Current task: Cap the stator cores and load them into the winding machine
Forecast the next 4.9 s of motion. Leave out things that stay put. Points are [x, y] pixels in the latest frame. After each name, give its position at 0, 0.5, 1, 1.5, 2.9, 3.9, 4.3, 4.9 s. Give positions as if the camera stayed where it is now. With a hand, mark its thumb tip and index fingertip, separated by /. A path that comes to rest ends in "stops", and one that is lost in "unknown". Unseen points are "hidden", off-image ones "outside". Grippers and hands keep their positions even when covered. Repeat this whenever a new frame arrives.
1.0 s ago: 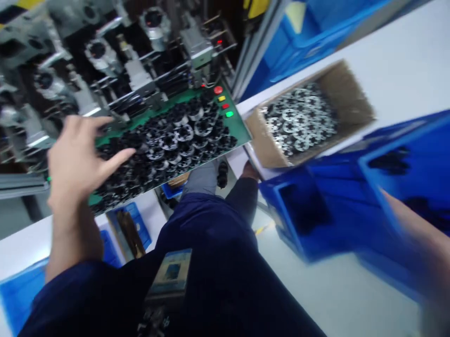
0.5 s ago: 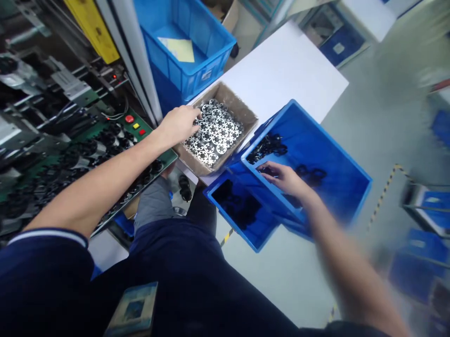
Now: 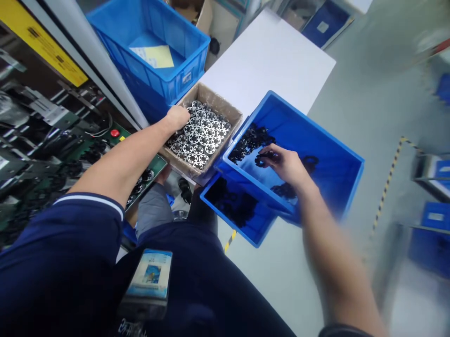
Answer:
silver stator core: hidden [140, 126] [125, 246] [134, 241] [104, 237] [158, 235] stops
silver stator core: hidden [156, 145] [125, 282] [136, 275] [129, 257] [154, 254] [156, 254] [160, 253]
black pronged end cap: [264, 159] [288, 151] [116, 274] [137, 255] [112, 229] hidden hidden hidden
black pronged end cap: hidden hidden [129, 247] [139, 243] [132, 245] hidden hidden hidden
left hand: [189, 123]/[189, 122] [148, 144]/[161, 123] [100, 249]/[141, 199] [119, 258]/[159, 194] [97, 235]/[110, 222] [153, 224]/[165, 231] unknown
right hand: [258, 157]/[257, 154] [274, 150]/[271, 142] [132, 258]/[110, 265] [128, 260]/[119, 249] [128, 270]/[136, 244] [214, 183]/[220, 177] [225, 185]/[228, 186] [229, 200]/[237, 203]

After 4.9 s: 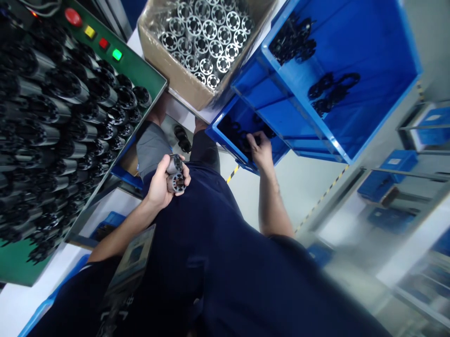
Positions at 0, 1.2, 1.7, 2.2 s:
silver stator core: [174, 167] [171, 170] [137, 150] [149, 142]
silver stator core: [176, 183] [170, 197] [162, 178] [159, 175]
black plastic end cap: [256, 141] [180, 174] [151, 146] [156, 140]
black plastic end cap: hidden hidden [201, 167] [169, 173]
left hand: [168, 150]/[182, 157] [152, 157]/[190, 141] [142, 136]/[160, 134] [114, 122]/[168, 131]
right hand: [247, 130]/[251, 138] [181, 195]/[173, 177] [210, 177]/[207, 164] [172, 190]/[169, 168]

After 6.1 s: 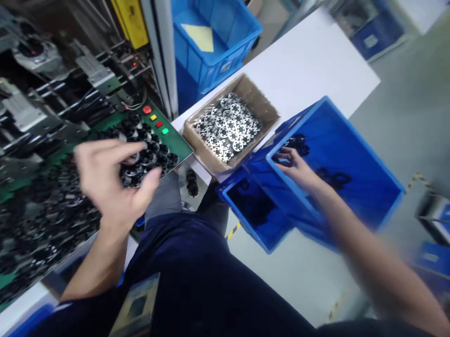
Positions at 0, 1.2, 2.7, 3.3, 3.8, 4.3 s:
silver stator core: hidden hidden [165, 251] [165, 244] [161, 234] [158, 226]
silver stator core: hidden hidden [160, 285] [167, 277] [163, 265] [160, 255]
black pronged end cap: [285, 157] [286, 162] [173, 266] [182, 246] [174, 268] [160, 225]
black pronged end cap: hidden hidden [213, 280] [213, 257] [195, 279] hidden
right hand: [268, 159]/[277, 154] [277, 172]/[275, 161] [185, 258]/[176, 255] [188, 238]/[183, 224] [179, 259]/[171, 265] unknown

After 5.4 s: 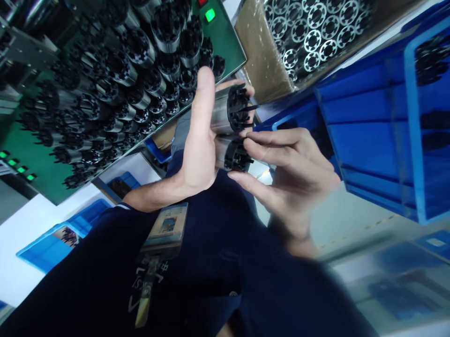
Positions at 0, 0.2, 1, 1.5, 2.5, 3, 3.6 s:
silver stator core: [224, 111] [224, 113] [235, 119] [204, 183] [220, 171] [229, 175] [244, 183]
silver stator core: [223, 153] [223, 155] [248, 166] [213, 162] [225, 150] [237, 154] [255, 159]
black pronged end cap: [240, 109] [242, 110] [225, 109] hidden hidden hidden hidden
black pronged end cap: [237, 155] [237, 157] [254, 145] hidden hidden hidden [239, 150]
black plastic end cap: hidden hidden hidden hidden [309, 150] [261, 158] [266, 168]
left hand: [206, 34]/[251, 95] [207, 42]/[254, 98] [236, 103]/[227, 87] [211, 146]/[225, 158] [219, 126]/[236, 140] unknown
right hand: [226, 170]/[239, 142] [229, 175]/[239, 148] [226, 174]/[243, 140] [283, 140]/[273, 136] [309, 138]/[304, 135] [235, 179]/[265, 152] [240, 187]/[268, 166]

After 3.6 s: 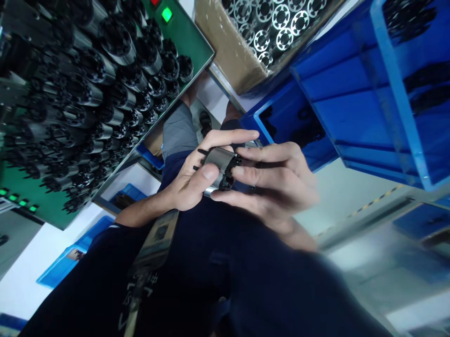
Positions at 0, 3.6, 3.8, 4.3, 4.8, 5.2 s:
silver stator core: [219, 164] [49, 146] [53, 146] hidden hidden hidden
black plastic end cap: [231, 170] [47, 145] [52, 145] hidden hidden hidden
left hand: [205, 171]/[246, 137] [64, 149]/[40, 136] [66, 148]/[46, 135] outside outside [258, 23]/outside

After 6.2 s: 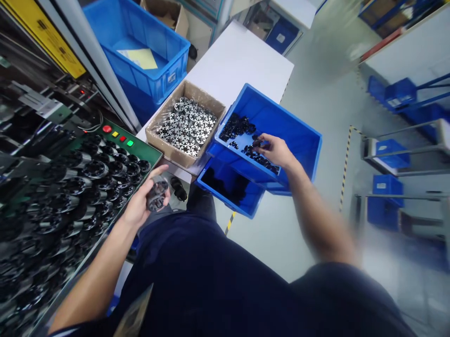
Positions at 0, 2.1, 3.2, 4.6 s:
silver stator core: [160, 186] [145, 219] [132, 213] [152, 236]
silver stator core: [155, 201] [149, 242] [141, 238] [150, 220]
black pronged end cap: [261, 144] [154, 219] [142, 210] hidden
black pronged end cap: hidden [172, 219] [149, 235] hidden
left hand: [154, 174]/[166, 173] [143, 207]/[163, 196] [110, 200]/[149, 196] [143, 213]/[157, 214]
right hand: [251, 147]/[256, 144] [166, 238]/[152, 223] [152, 251]/[142, 229] unknown

